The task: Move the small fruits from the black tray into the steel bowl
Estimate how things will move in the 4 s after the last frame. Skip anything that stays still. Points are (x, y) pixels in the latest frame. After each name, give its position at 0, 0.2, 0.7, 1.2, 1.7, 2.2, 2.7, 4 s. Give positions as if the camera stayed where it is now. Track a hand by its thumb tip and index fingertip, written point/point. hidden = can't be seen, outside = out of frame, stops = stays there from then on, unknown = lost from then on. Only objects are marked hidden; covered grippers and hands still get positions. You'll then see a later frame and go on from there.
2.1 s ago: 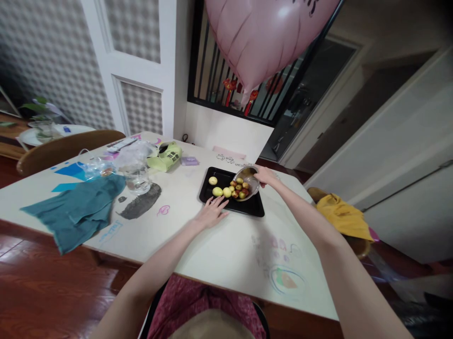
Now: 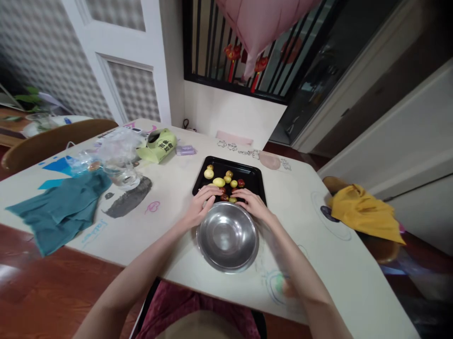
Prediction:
green jujube with brown specks: (233, 200) (234, 199) (239, 200) (239, 209) (226, 226) (225, 225) stops
orange-yellow mottled jujube: (210, 168) (210, 168) (210, 168) (210, 168) (210, 168) (210, 168) (210, 168) (237, 196)
left hand: (215, 197)/(224, 197) (217, 200)/(228, 206) (224, 210)/(231, 211) (222, 209)/(229, 209) (221, 207)/(227, 208) (221, 207)/(227, 209) (206, 187)/(213, 185) (238, 204)/(240, 192)
right hand: (234, 203)/(229, 199) (236, 204)/(230, 200) (239, 203)/(231, 202) (236, 213)/(230, 211) (226, 228)/(219, 230) (226, 229)/(221, 227) (233, 217)/(228, 216) (248, 227)/(241, 218)

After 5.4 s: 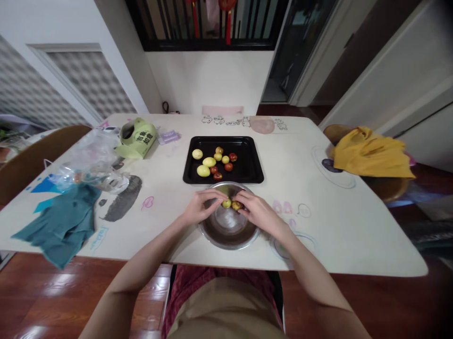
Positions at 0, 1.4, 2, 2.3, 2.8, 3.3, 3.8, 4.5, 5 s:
red-brown jujube with yellow patch: (217, 175) (224, 175) (222, 206) (221, 209) (223, 209) (223, 222) stops
red jujube: (229, 167) (229, 167) (229, 167) (229, 167) (229, 167) (229, 167) (229, 167) (232, 169) (220, 207)
left hand: (223, 201)/(228, 203) (221, 179)/(224, 172) (223, 212)/(225, 205) (220, 214)/(221, 208) (220, 213)/(219, 208) (223, 206)/(221, 202) (222, 197)/(222, 199) (218, 196)/(223, 199) (207, 190)/(212, 192)
right hand: (239, 209)/(231, 205) (241, 198)/(237, 200) (241, 198)/(236, 200) (241, 198)/(235, 201) (241, 198)/(236, 200) (244, 196)/(239, 199) (232, 169)/(228, 164) (233, 174)/(228, 168) (222, 210)/(215, 210)

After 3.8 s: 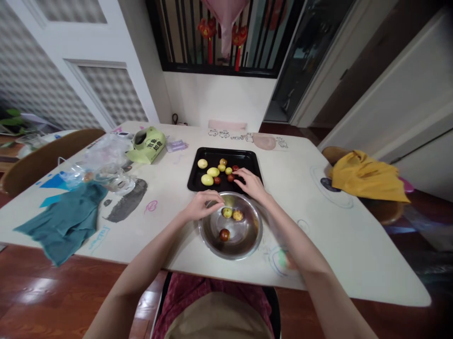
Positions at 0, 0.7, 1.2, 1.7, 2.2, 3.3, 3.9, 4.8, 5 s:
red jujube: (231, 178) (235, 179) (221, 215) stops
red and yellow jujube: (235, 169) (235, 169) (235, 169) (235, 169) (235, 169) (238, 177) (222, 221) (219, 227) (219, 227)
left hand: (225, 205)/(224, 208) (221, 203)/(226, 207) (211, 197)/(216, 200) (213, 199)/(217, 202) (214, 198)/(217, 203) (215, 199)/(218, 204) (211, 198)/(215, 201) (214, 196)/(217, 200) (211, 187)/(217, 186)
right hand: (235, 179)/(231, 175) (235, 185)/(231, 178) (223, 219)/(217, 218) (222, 221)/(214, 218) (242, 175)/(236, 166) (237, 182)/(234, 176) (225, 225)/(216, 225) (222, 219)/(217, 216) (229, 196)/(226, 196)

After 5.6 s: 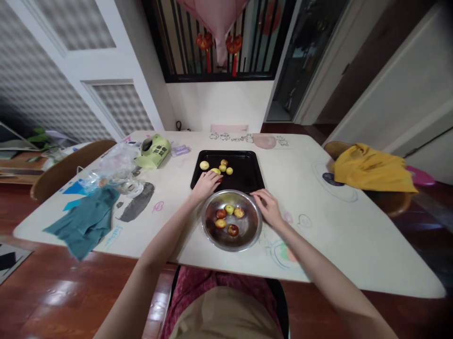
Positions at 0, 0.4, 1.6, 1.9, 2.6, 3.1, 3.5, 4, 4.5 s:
dark red jujube: (219, 179) (218, 180) (240, 222) (241, 223) stops
left hand: (219, 183)/(222, 178) (217, 184)/(223, 180) (241, 225)/(246, 222) (244, 228)/(249, 227) (242, 228)/(247, 224) (221, 187)/(224, 183) (221, 187)/(224, 187) (224, 189)/(226, 191) (223, 189)/(225, 191)
right hand: (254, 195)/(249, 197) (253, 195)/(248, 197) (253, 195)/(247, 197) (253, 195)/(247, 197) (253, 195)/(248, 197) (254, 195)/(248, 197) (249, 191)/(242, 188) (232, 177)/(224, 167) (234, 178)/(227, 176)

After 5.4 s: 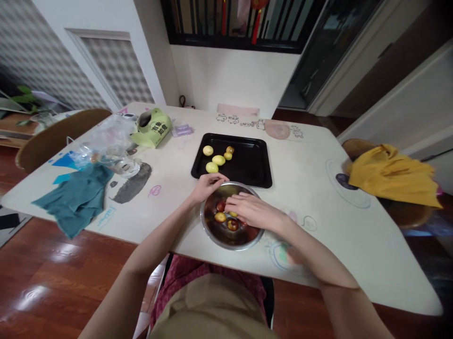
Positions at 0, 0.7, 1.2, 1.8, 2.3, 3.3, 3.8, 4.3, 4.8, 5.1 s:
yellow jujube: (228, 155) (228, 155) (228, 155) (228, 155) (231, 161) (224, 173) (221, 175) (221, 179) (228, 221) (226, 224)
left hand: (227, 180)/(228, 183) (227, 180)/(228, 182) (224, 179)/(228, 181) (223, 180)/(229, 181) (223, 181)/(229, 183) (225, 179)/(228, 172) (226, 180)/(227, 174) (225, 185)/(227, 177) (231, 231)/(235, 227) (228, 234)/(233, 230)
right hand: (237, 213)/(224, 214) (238, 201)/(232, 205) (246, 173)/(237, 168) (230, 164)/(223, 149) (231, 166)/(230, 160) (223, 179)/(220, 170) (223, 180)/(218, 174) (227, 160)/(222, 155) (235, 159)/(227, 150) (232, 159)/(231, 152)

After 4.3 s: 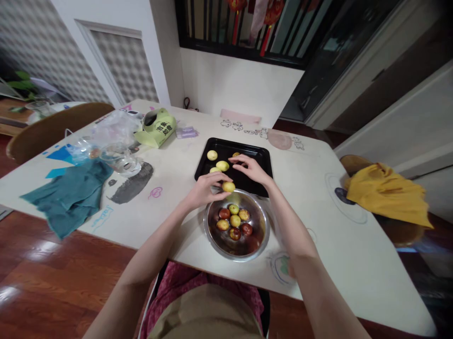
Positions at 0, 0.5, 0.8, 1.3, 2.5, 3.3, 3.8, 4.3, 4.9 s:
yellow jujube: (229, 186) (233, 230) (230, 233) (227, 232) (221, 236) stops
yellow-brown jujube: (236, 155) (237, 160) (239, 162) (254, 198) (245, 233) stops
left hand: (231, 192)/(233, 185) (235, 241)/(238, 237) (231, 244)/(236, 240) (224, 238)/(229, 235) (229, 189)/(230, 193) (228, 189)/(230, 193) (228, 189)/(230, 193) (216, 176)/(221, 175) (219, 176)/(220, 167)
right hand: (232, 167)/(226, 161) (237, 165)/(231, 156) (235, 166)/(234, 158) (250, 202)/(245, 192) (247, 235)/(238, 224) (248, 233)/(235, 227) (241, 227)/(230, 219) (249, 223)/(239, 214) (258, 236)/(249, 225)

